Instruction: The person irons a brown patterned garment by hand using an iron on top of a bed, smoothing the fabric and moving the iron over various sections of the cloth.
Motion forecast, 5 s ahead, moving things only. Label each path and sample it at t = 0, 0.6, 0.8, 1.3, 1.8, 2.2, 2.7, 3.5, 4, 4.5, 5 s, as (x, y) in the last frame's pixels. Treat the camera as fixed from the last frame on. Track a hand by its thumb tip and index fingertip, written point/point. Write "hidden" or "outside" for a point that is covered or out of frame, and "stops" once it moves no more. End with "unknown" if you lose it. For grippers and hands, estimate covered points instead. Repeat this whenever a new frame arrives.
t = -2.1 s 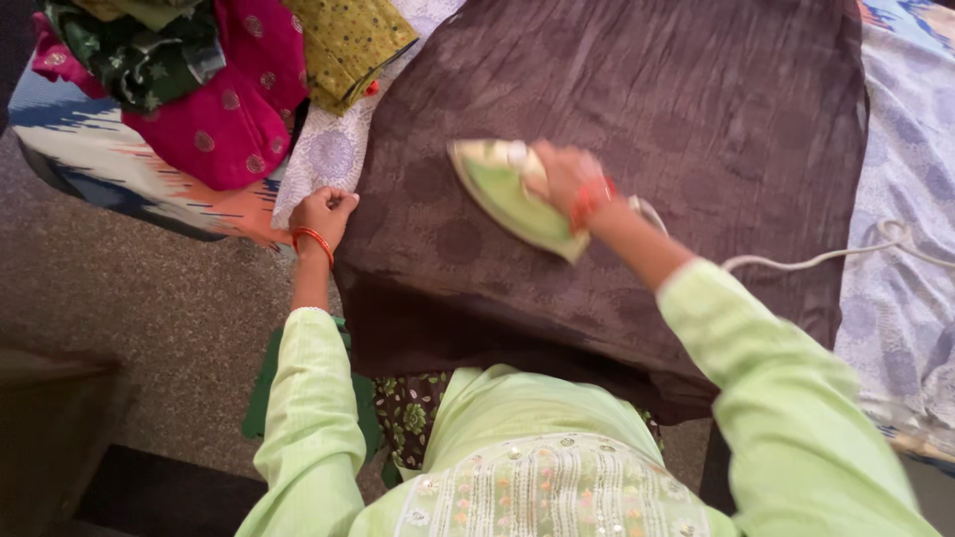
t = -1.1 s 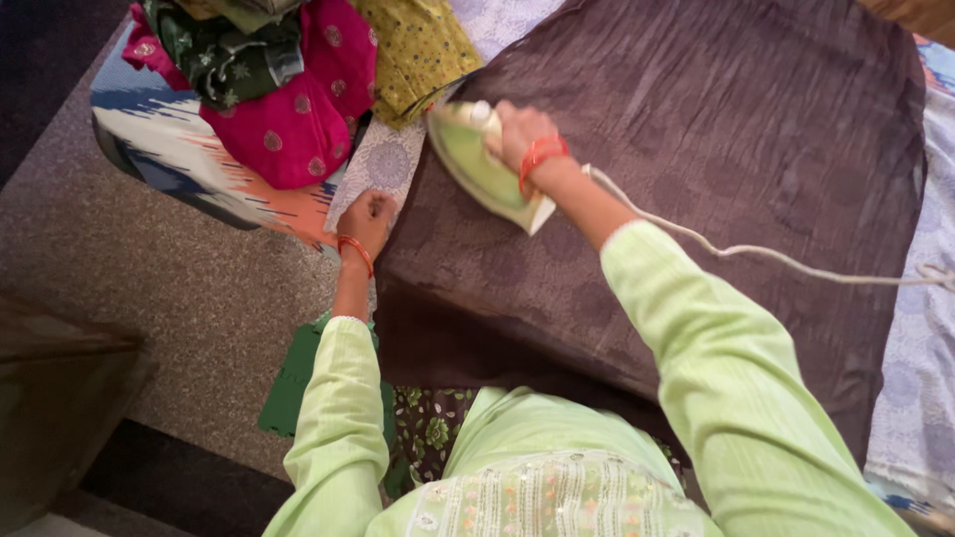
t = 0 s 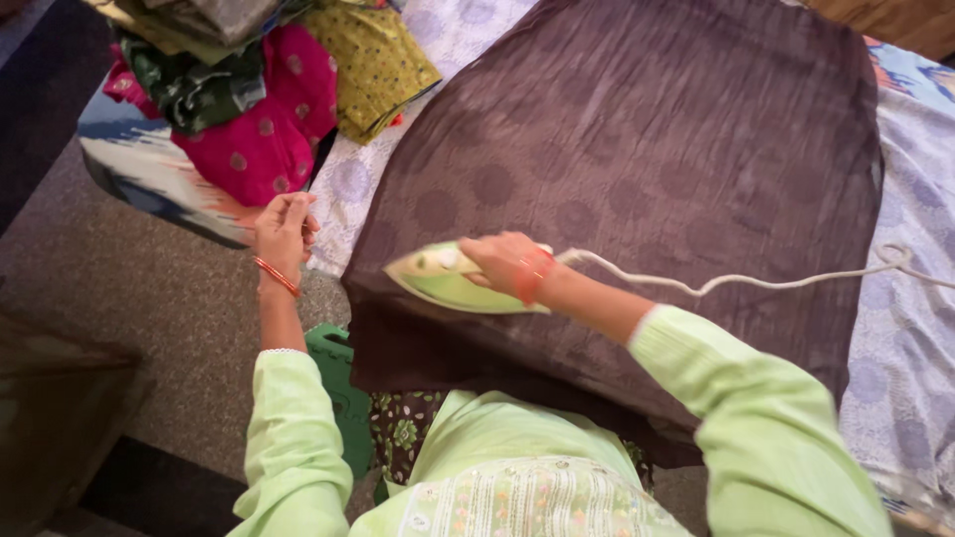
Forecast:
green and white electric iron: (466, 277) (688, 267) (668, 216) (614, 85) (555, 5) (532, 22) (542, 64) (501, 108) (553, 5) (520, 93) (582, 234)
left hand: (300, 198)/(310, 203) (472, 100)/(469, 97) (536, 104)/(538, 79) (531, 9)/outside outside (444, 85)/(436, 79) (394, 154)/(382, 157) (385, 149)/(378, 157) stops
right hand: (469, 277)/(476, 254) (704, 254)/(729, 248) (683, 203)/(706, 195) (625, 68)/(646, 60) outside outside (543, 39)/(564, 25) (508, 88)/(518, 68) outside (527, 73)/(541, 54) (596, 234)/(602, 217)

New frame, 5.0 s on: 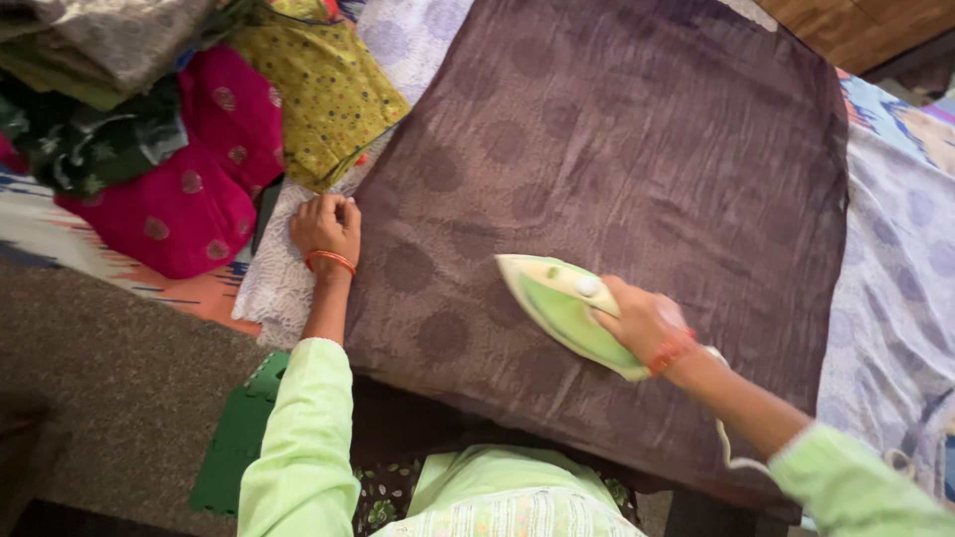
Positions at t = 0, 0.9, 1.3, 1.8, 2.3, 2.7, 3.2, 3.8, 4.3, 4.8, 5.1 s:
green and white electric iron: (575, 310) (547, 185) (584, 282) (498, 100) (654, 246) (694, 237) (652, 96) (668, 267) (589, 53) (603, 158) (692, 258)
right hand: (590, 314)/(596, 292) (562, 171)/(579, 152) (600, 273)/(615, 253) (507, 74)/(529, 55) (675, 234)/(692, 219) (716, 227)/(738, 215) (669, 76)/(691, 62) (685, 252)/(705, 243) (606, 20)/(623, 8) (627, 141)/(634, 127) (710, 246)/(724, 227)

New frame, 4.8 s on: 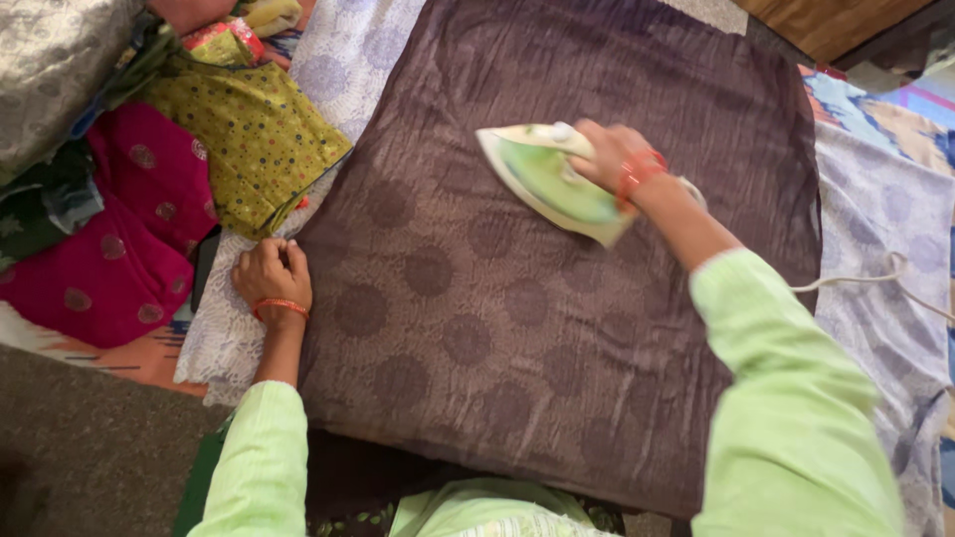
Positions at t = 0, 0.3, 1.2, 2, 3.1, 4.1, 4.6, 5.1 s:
green and white electric iron: (555, 179) (656, 275) (551, 396) (703, 273) (684, 413) (746, 445) (760, 288) (828, 213)
left hand: (293, 242)/(286, 251) (292, 237)/(286, 247) (297, 218)/(289, 226) (473, 263)/(447, 225) (489, 256)/(461, 220) (488, 256)/(460, 219) (489, 256)/(462, 218) (490, 265)/(465, 226)
right hand: (576, 161)/(584, 145) (673, 262)/(686, 240) (572, 402)/(578, 372) (723, 256)/(745, 247) (704, 416)/(724, 399) (765, 444)/(785, 444) (787, 279)/(810, 277) (861, 196)/(885, 200)

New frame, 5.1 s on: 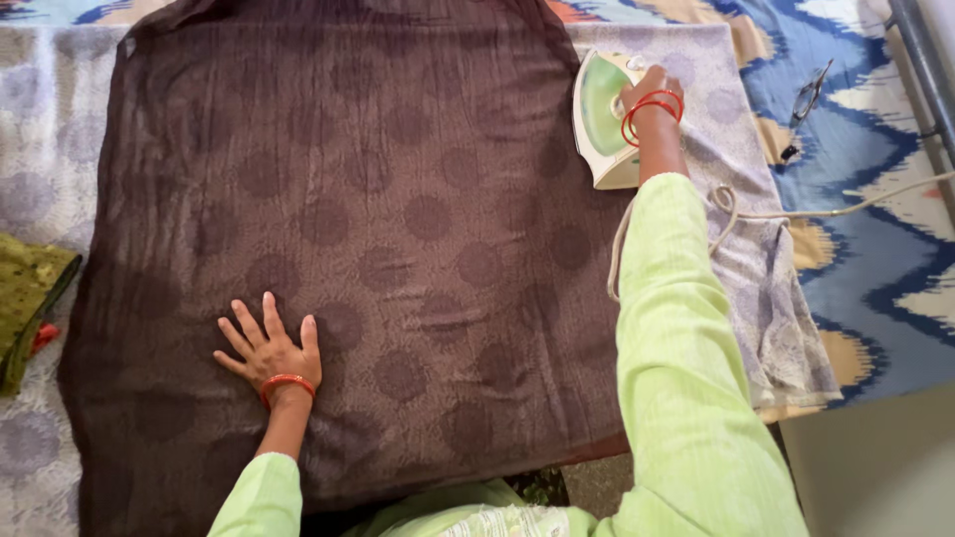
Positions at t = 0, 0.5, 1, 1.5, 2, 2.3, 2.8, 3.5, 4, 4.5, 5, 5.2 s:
green and white electric iron: (612, 116) (575, 310) (533, 190) (494, 141) (557, 396) (497, 271) (470, 356) (379, 158) (357, 140) (412, 193) (292, 186) (391, 287)
left hand: (310, 318)/(265, 294) (309, 314)/(263, 290) (317, 313)/(272, 290) (323, 316)/(277, 291) (318, 312)/(269, 289) (307, 368)/(262, 337) (193, 446)/(138, 424) (191, 455)/(138, 434) (193, 458)/(148, 439) (190, 457)/(143, 440) stops
right hand: (626, 91)/(649, 84) (587, 299)/(609, 284) (541, 168)/(562, 156) (501, 116)/(518, 98) (568, 388)/(586, 363) (502, 254)/(518, 231) (483, 347)/(495, 319) (380, 128)/(394, 111) (365, 114)/(373, 94) (419, 173)/(423, 151) (292, 164)/(295, 140) (404, 271)/(403, 246)

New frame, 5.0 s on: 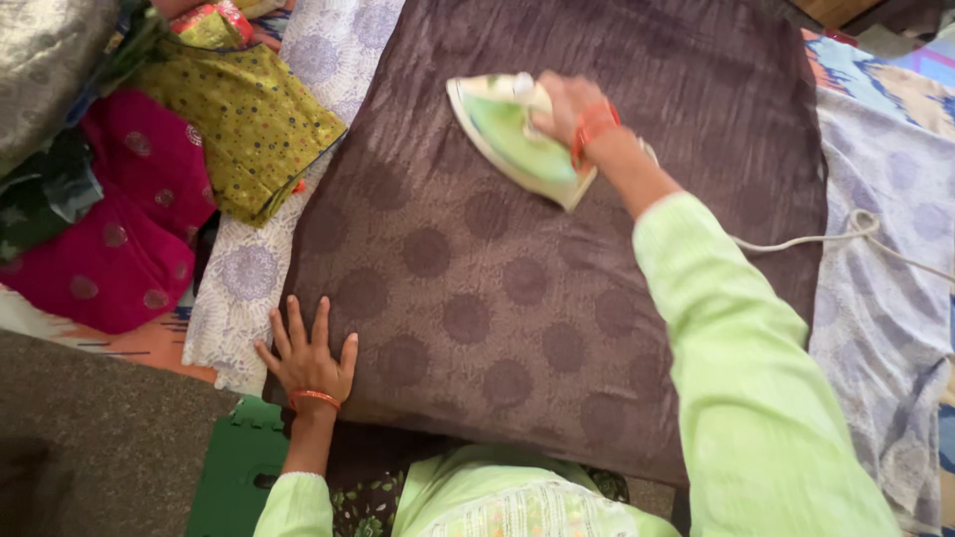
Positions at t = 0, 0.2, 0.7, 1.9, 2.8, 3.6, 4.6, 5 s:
green and white electric iron: (521, 136) (573, 260) (542, 264) (738, 435) (617, 347) (640, 215) (575, 241) (515, 75)
left hand: (352, 334)/(323, 299) (351, 334)/(321, 299) (349, 328)/(317, 294) (340, 319)/(310, 285) (345, 323)/(314, 288) (349, 330)/(319, 296) (352, 338)/(321, 304) (353, 347)/(322, 314)
right hand: (534, 117)/(544, 96) (595, 252)/(600, 229) (558, 250)/(570, 231) (755, 437)/(775, 418) (635, 345)/(653, 321) (663, 203)/(681, 186) (593, 230)/(614, 216) (528, 44)/(546, 22)

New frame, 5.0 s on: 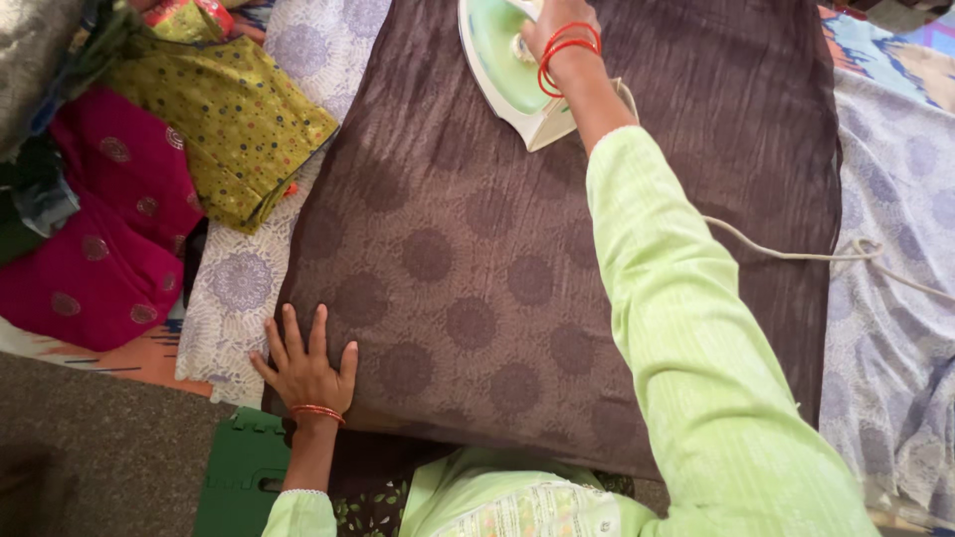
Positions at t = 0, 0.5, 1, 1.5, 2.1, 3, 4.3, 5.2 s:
green and white electric iron: (515, 63) (623, 247) (530, 67) (444, 115) (672, 371) (686, 162) (782, 227) (944, 498)
left hand: (352, 340)/(320, 307) (351, 339)/(320, 305) (354, 339)/(323, 306) (357, 340)/(326, 305) (352, 330)/(321, 295) (344, 334)/(313, 306) (330, 330)/(299, 307) (311, 315)/(280, 281)
right hand: (529, 31)/(548, 8) (636, 229)/(658, 210) (538, 42)/(554, 24) (451, 98)/(461, 69) (697, 372)/(721, 354) (710, 145)/(732, 130) (806, 213)/(826, 206) outside

